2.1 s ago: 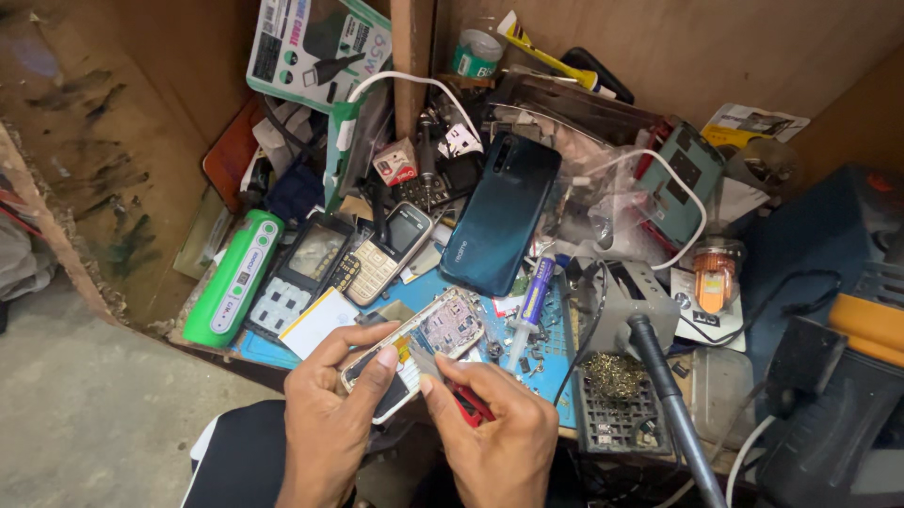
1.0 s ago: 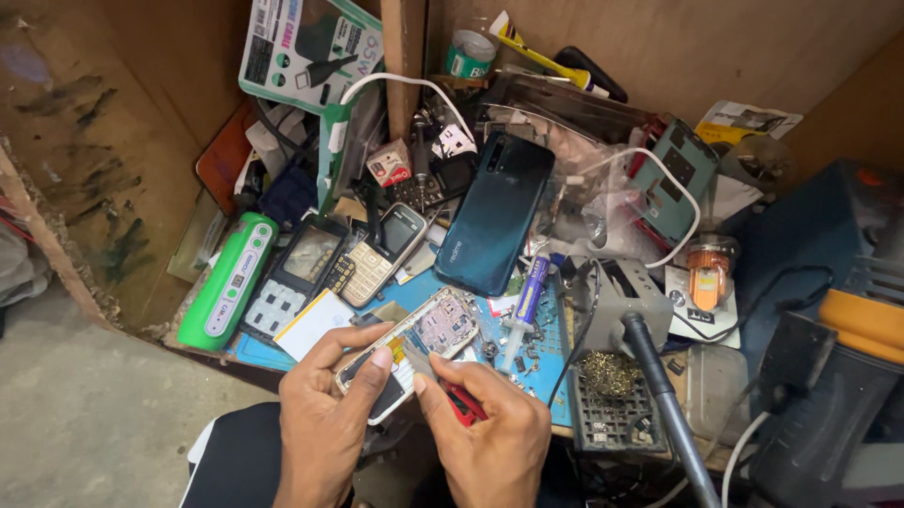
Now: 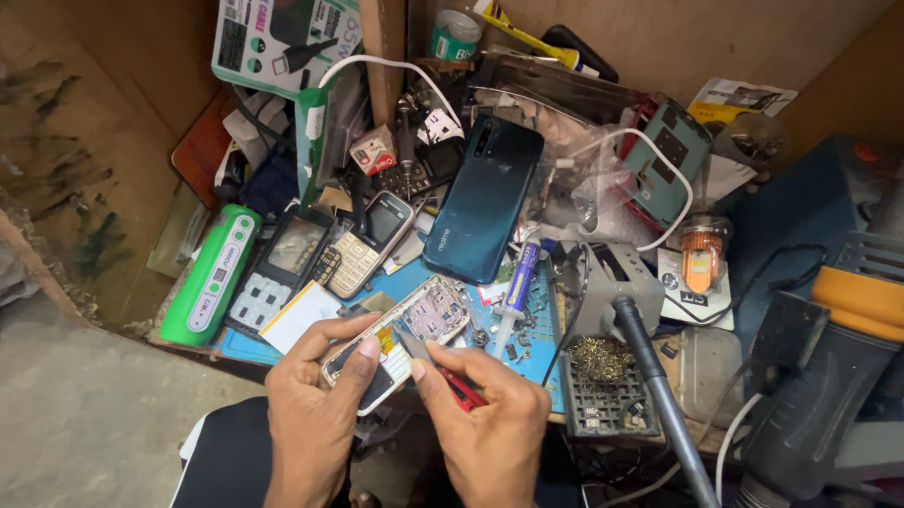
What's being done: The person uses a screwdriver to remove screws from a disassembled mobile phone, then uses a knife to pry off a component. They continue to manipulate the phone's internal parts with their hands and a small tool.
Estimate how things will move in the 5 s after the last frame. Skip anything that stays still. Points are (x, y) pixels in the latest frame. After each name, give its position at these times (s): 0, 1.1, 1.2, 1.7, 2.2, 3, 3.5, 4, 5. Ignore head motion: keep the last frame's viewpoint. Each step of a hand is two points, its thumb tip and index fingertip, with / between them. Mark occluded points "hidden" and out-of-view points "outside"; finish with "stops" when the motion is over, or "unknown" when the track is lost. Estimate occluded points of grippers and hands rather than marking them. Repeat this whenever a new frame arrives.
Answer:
red-handled thread snips: (446, 378) (442, 382) (442, 383) (441, 383) (446, 379) (444, 384) (465, 375) (462, 356) (449, 389)
right hand: (422, 365)/(438, 347) (415, 368)/(433, 352) (416, 370)/(434, 351) (414, 370)/(435, 353) (417, 367)/(436, 346) (417, 370)/(435, 356) (436, 363)/(440, 342) (438, 361)/(455, 335) (420, 380)/(441, 351)

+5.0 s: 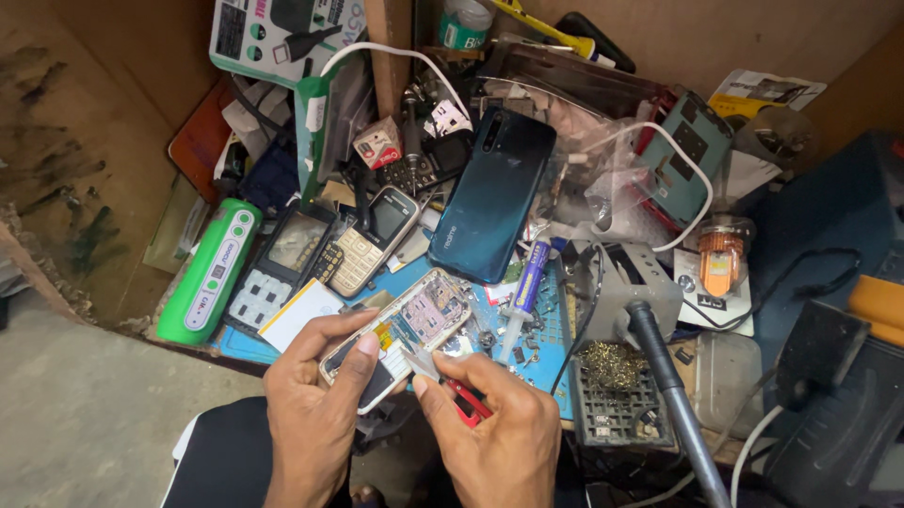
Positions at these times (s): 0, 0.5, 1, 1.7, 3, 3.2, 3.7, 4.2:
red-handled thread snips: (453, 392) (464, 385) (460, 427) (455, 462) (464, 353) (456, 307) (471, 196) (473, 123)
right hand: (423, 383)/(446, 353) (434, 384)/(449, 349) (494, 382)/(440, 375) (484, 429)/(440, 420) (467, 366)/(474, 328) (454, 369)/(471, 283) (458, 240)/(466, 226) (458, 169)/(470, 139)

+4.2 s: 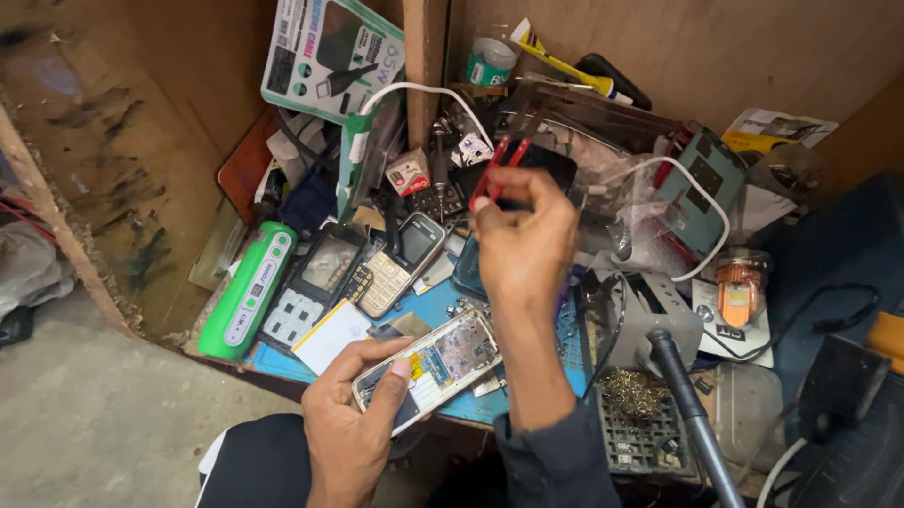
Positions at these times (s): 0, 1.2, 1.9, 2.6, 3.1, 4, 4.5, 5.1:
disassembled white keypad phone: (427, 371) (426, 372) (428, 374) (428, 374) (426, 368) (424, 370) (418, 373) (405, 371)
red-handled thread snips: (501, 162) (476, 135) stops
silver precision screwdriver: (438, 167) (438, 167) (463, 165) (537, 380) (519, 420) (501, 407) (571, 428) (540, 409)
keypad dome membrane sheet: (465, 347) (464, 348) (467, 350) (467, 347) (464, 342) (462, 341) (461, 355) (452, 386)
left hand: (403, 366)/(407, 348) (401, 366)/(407, 348) (404, 366)/(409, 350) (405, 367)/(410, 350) (413, 371)/(409, 347) (415, 370)/(409, 350) (398, 377)/(400, 356) (355, 370)/(343, 316)
right hand: (485, 203)/(497, 176) (489, 206)/(480, 195) (463, 194)/(479, 165) (479, 379)/(485, 373) (461, 397)/(468, 382) (453, 394)/(461, 379) (536, 386)/(519, 365) (492, 373)/(475, 355)

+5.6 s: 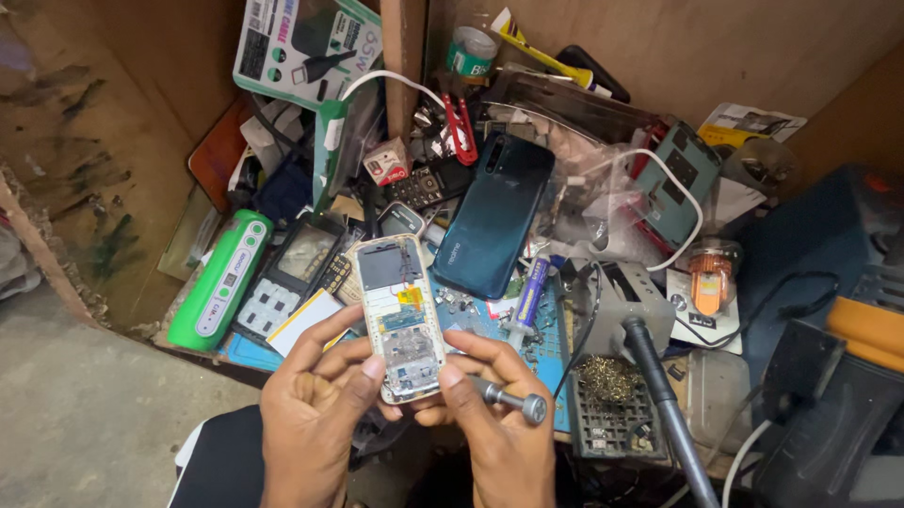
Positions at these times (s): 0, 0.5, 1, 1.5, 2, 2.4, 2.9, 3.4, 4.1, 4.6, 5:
disassembled white keypad phone: (400, 319) (408, 326) (410, 327) (386, 355) (418, 333) (418, 332) (416, 318) (408, 323) stops
silver precision screwdriver: (490, 391) (499, 394) (502, 394) (497, 396) (509, 408) (494, 405) (499, 400) (482, 401) stops
keypad dome membrane sheet: (410, 360) (418, 369) (420, 369) (414, 395) hidden hidden hidden (437, 359) stops
left hand: (380, 362)/(366, 307) (384, 369)/(380, 318) (381, 369)/(381, 323) (345, 344)/(347, 278) (394, 347)/(350, 277) (403, 357)/(356, 275) (388, 344)/(365, 282) (388, 348)/(389, 315) (387, 344)/(391, 313) (386, 348)/(380, 315) (387, 346)/(375, 312)
right hand: (447, 373)/(449, 339) (453, 368)/(444, 345) (456, 370)/(444, 348) (451, 369)/(425, 360) (482, 358)/(419, 352) (489, 356)/(430, 352) (457, 370)/(442, 333) (418, 391)/(451, 320) (416, 395)/(452, 319) (415, 394)/(450, 319) (418, 390)/(445, 321)

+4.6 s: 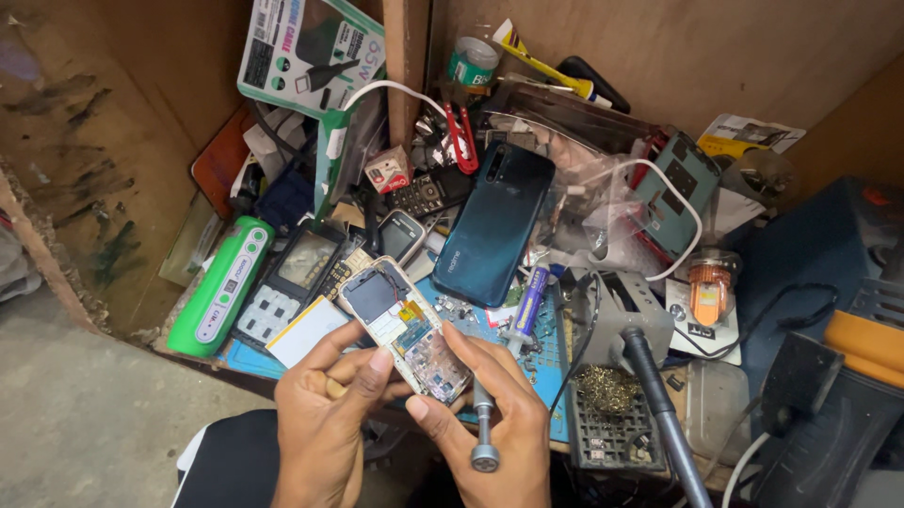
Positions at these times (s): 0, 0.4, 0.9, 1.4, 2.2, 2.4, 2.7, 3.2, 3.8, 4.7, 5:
silver precision screwdriver: (483, 409) (482, 409) (479, 410) (478, 411) (488, 418) (488, 417) (488, 413) (487, 412) (501, 408) (513, 412) (515, 415)
keypad dome membrane sheet: (435, 368) (435, 368) (431, 366) (418, 364) (412, 368) (415, 365) (418, 361) (419, 361) (438, 360) (444, 356) (450, 353)
left hand: (385, 355)/(379, 322) (385, 353)/(374, 318) (383, 350)/(377, 315) (395, 360)/(366, 311) (393, 365)/(369, 302) (399, 375)/(376, 302) (411, 389)/(385, 297) (413, 403)/(386, 296) (402, 381)/(377, 300) (399, 384)/(372, 299) (401, 379)/(371, 296)
right hand: (413, 401)/(449, 326) (416, 397)/(444, 328) (411, 401)/(445, 327) (426, 398)/(444, 334) (431, 395)/(436, 364) (435, 385)/(443, 370) (441, 374)/(450, 371) (443, 370)/(451, 372) (461, 362)/(460, 372) (477, 359)/(471, 372) (483, 360)/(477, 369)

